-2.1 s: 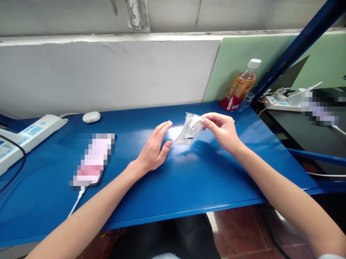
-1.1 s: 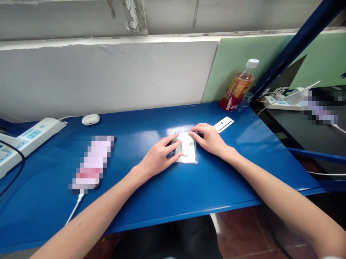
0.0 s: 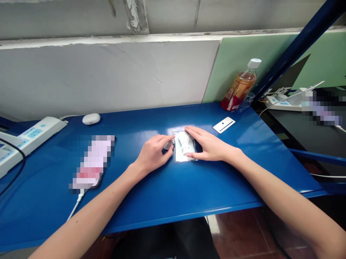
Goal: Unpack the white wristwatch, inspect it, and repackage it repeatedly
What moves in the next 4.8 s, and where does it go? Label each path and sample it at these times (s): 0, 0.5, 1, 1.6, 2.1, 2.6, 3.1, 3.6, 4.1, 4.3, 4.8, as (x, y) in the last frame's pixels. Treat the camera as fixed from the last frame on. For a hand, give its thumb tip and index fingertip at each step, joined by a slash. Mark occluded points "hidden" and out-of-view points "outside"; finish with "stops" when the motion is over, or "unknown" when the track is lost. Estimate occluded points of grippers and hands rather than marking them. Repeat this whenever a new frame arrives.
left hand: (171, 146)/(176, 139) (182, 164)/(182, 133) (180, 160)/(179, 132) (181, 161)/(177, 132) (171, 144)/(170, 131) (177, 155)/(174, 134) stops
right hand: (187, 157)/(183, 130) (191, 165)/(184, 129) (191, 163)/(186, 129) (191, 161)/(185, 129) (192, 139)/(190, 134) (194, 153)/(189, 132) (194, 153)/(189, 134) (195, 153)/(191, 132) stops

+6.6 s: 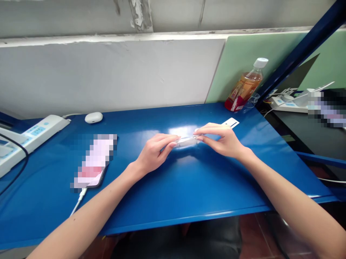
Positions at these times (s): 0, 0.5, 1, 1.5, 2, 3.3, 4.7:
left hand: (174, 144)/(181, 140) (179, 153)/(180, 136) (179, 156)/(176, 135) stops
right hand: (199, 138)/(194, 136) (197, 136)/(197, 135) (199, 156)/(194, 138) (198, 154)/(194, 135) (197, 156)/(192, 136) stops

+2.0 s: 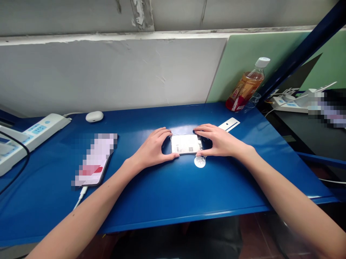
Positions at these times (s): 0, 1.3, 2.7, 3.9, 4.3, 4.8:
right hand: (197, 156)/(192, 135) (198, 156)/(193, 134) (197, 157)/(191, 136) (198, 145)/(190, 141) (200, 145)/(189, 143) (201, 145)/(189, 143)

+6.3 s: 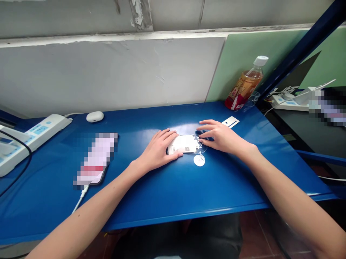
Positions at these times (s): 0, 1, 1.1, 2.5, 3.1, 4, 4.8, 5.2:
white wristwatch: hidden (190, 142) (190, 142) (206, 132) (208, 118) (189, 110) (186, 123) (184, 120)
clear plastic watch pouch with white label: (184, 145) (183, 143) (184, 142) (181, 141) (182, 142) (173, 134) stops
left hand: (182, 155)/(179, 136) (181, 151)/(180, 137) (181, 151)/(179, 137) (177, 149)/(176, 136) (177, 150)/(176, 137) (192, 131)/(193, 141) (191, 134)/(198, 139) (190, 130)/(196, 136)
right hand: (200, 139)/(199, 140) (196, 147)/(191, 141) (195, 147)/(190, 141) (208, 134)/(207, 131) (212, 94)/(209, 109) (189, 92)/(176, 87) (190, 107)/(169, 107) (189, 103)/(169, 102)

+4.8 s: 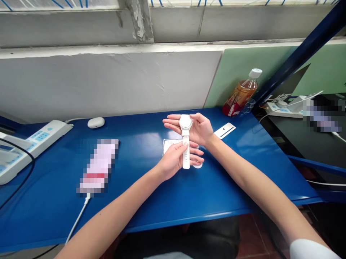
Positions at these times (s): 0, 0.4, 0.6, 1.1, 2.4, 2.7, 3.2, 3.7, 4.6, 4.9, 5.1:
white wristwatch: (185, 132) (184, 129) (185, 130) (187, 135) (190, 137) (191, 138) (192, 134) (200, 139) (197, 141) (197, 138) (195, 137)
left hand: (191, 142)/(197, 147) (189, 139)/(195, 144) (189, 141)/(197, 145) (192, 145)/(203, 151) (193, 148)/(202, 155) (193, 149)/(203, 156) (193, 146)/(200, 152) (202, 154)/(210, 156) (205, 162)/(214, 158) (204, 160)/(212, 155) (199, 153)/(206, 153)
right hand: (190, 117)/(169, 117) (189, 113)/(170, 112) (186, 115)/(169, 117) (186, 113)/(167, 125) (198, 122)/(182, 125) (197, 125)/(181, 127) (198, 123)/(185, 124) (199, 123)/(195, 128) (201, 123)/(182, 127) (201, 121)/(183, 123) (202, 120)/(184, 123)

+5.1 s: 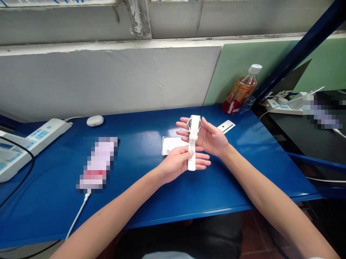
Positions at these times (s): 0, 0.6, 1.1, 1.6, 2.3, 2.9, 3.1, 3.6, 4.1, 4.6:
white wristwatch: (194, 134) (199, 133) (197, 136) (197, 140) (197, 145) (196, 144) (196, 144) (196, 144) (194, 143) (198, 139)
clear plastic watch pouch with white label: (175, 145) (175, 145) (175, 145) (175, 145) (175, 145) (175, 145) (175, 145) (175, 145) (175, 145) (181, 147)
left hand: (198, 150)/(205, 150) (195, 148)/(207, 153) (202, 149)/(202, 145) (200, 146)/(202, 152) (205, 150)/(207, 156) (203, 152)/(208, 158) (202, 151)/(208, 156) (201, 151)/(205, 155) (198, 149)/(198, 155) (184, 157)/(184, 140)
right hand: (201, 117)/(183, 120) (199, 120)/(187, 119) (194, 126)/(183, 125) (207, 113)/(184, 123) (193, 129)/(181, 126) (207, 113)/(180, 129) (213, 111)/(181, 126) (215, 110)/(182, 125) (199, 142)/(193, 135) (204, 135)/(199, 132)

